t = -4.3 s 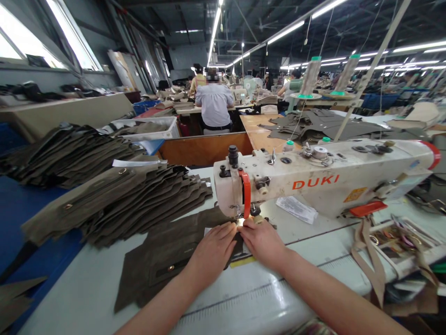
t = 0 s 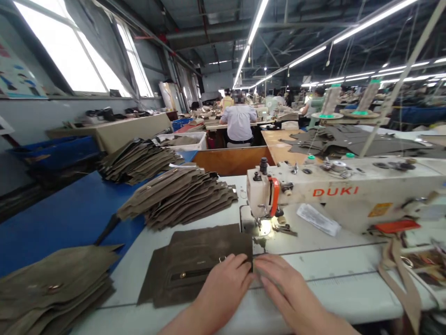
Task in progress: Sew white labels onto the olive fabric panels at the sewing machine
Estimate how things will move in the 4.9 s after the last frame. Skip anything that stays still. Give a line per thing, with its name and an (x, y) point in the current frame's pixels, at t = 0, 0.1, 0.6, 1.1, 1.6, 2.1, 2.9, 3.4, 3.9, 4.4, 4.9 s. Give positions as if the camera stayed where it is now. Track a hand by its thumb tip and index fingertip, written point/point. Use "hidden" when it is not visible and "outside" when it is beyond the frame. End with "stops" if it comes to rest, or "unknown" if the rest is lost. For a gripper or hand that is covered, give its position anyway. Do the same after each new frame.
olive fabric panel: (195, 263) (197, 261) (201, 253) (205, 251) (206, 253) (205, 258) stops
white label: hidden hidden (309, 211) (314, 214) (311, 215) (244, 241) (244, 235) (239, 239) (240, 238) stops
left hand: (248, 272)/(254, 272) (245, 264)/(253, 263) (246, 253)/(246, 233) (246, 253)/(247, 233) (245, 250)/(250, 234) (236, 243)/(245, 245) (249, 237)/(255, 241) (246, 244)/(253, 247) (246, 245)/(253, 248) (248, 249)/(254, 248) (252, 254)/(258, 242)
right hand: (266, 282)/(251, 267) (260, 283)/(247, 271) (315, 222)/(307, 219) (325, 216)/(323, 222) (319, 223)/(316, 229) (265, 250)/(257, 249) (260, 278)/(251, 257) (259, 291)/(250, 265) (259, 292)/(250, 265) (265, 253)/(258, 249) (263, 244)/(259, 244)

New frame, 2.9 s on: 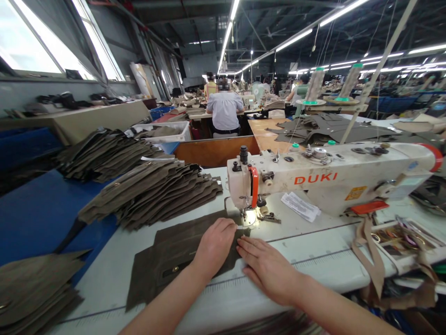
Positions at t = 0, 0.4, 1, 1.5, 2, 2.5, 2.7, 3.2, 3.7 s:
olive fabric panel: (183, 258) (183, 258) (183, 257) (185, 257) (186, 255) (194, 242) (194, 240) (195, 239) (197, 234)
white label: (226, 229) (222, 233) (224, 232) (224, 234) (226, 233) (231, 223) (232, 222) (231, 221) (232, 215)
left hand: (232, 231)/(238, 234) (230, 237)/(236, 239) (229, 239)/(237, 240) (232, 242)/(238, 241) (236, 246)/(242, 234) (239, 235)/(245, 224) (240, 233)/(246, 223) (240, 233)/(246, 223) (238, 227)/(243, 218)
right hand: (243, 270)/(234, 250) (242, 282)/(233, 258) (241, 283)/(233, 258) (248, 244)/(242, 241) (247, 236)/(243, 236) (250, 227)/(247, 228) (250, 225)/(248, 228) (250, 225)/(247, 227) (250, 228)/(248, 231)

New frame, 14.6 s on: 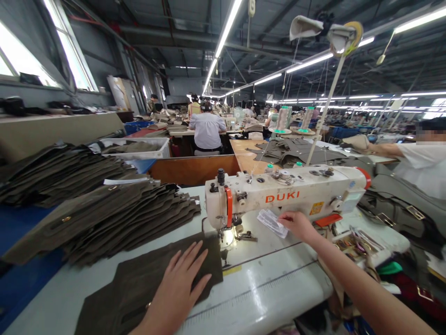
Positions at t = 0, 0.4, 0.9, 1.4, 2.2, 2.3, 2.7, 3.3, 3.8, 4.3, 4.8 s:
olive fabric panel: (150, 284) (151, 297) (151, 295) (152, 293) (152, 293) (152, 293) (152, 294) (164, 278) (163, 274) (166, 272) (165, 271)
white label: (273, 221) (232, 269) (208, 264) (203, 255) (203, 258) (203, 258) (204, 260) (208, 247) (209, 246) (209, 245) (212, 238)
left hand: (207, 275)/(208, 252) (223, 282)/(235, 270) (201, 266)/(212, 268) (211, 264)/(217, 267) (209, 265)/(218, 266) (209, 265)/(218, 266) (213, 275)/(221, 261) (217, 262)/(224, 248) (218, 259)/(225, 246) (218, 258)/(225, 245) (215, 256)/(222, 243)
right hand: (280, 220)/(279, 225) (237, 273)/(234, 281) (222, 316)/(211, 288) (222, 321)/(213, 288) (223, 322)/(213, 288) (224, 316)/(213, 288) (225, 263)/(220, 262) (228, 250)/(226, 253) (228, 249)/(226, 252) (227, 249)/(225, 251) (228, 252)/(226, 256)

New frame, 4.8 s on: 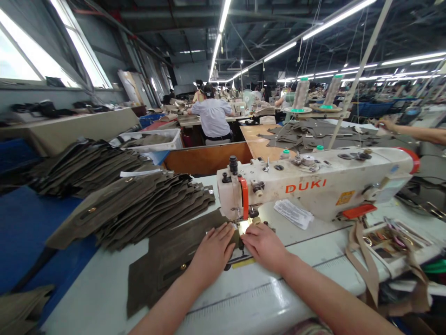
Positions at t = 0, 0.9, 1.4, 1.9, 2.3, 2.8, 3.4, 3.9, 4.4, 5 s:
olive fabric panel: (185, 256) (134, 222) (100, 199) (105, 206) stops
white label: (229, 226) (177, 195) (142, 174) stops
olive fabric panel: (17, 307) (17, 307) (17, 307) outside outside outside (152, 284) (166, 289) (170, 278) (174, 263)
right hand: (245, 241)/(244, 244) (242, 258)/(237, 265) (241, 256)/(239, 265) (242, 266)/(239, 265) (243, 267)/(240, 263) (242, 266)/(239, 264) (244, 258)/(239, 266) (234, 274)/(223, 267) (239, 293)/(226, 272) (298, 214)/(296, 220)

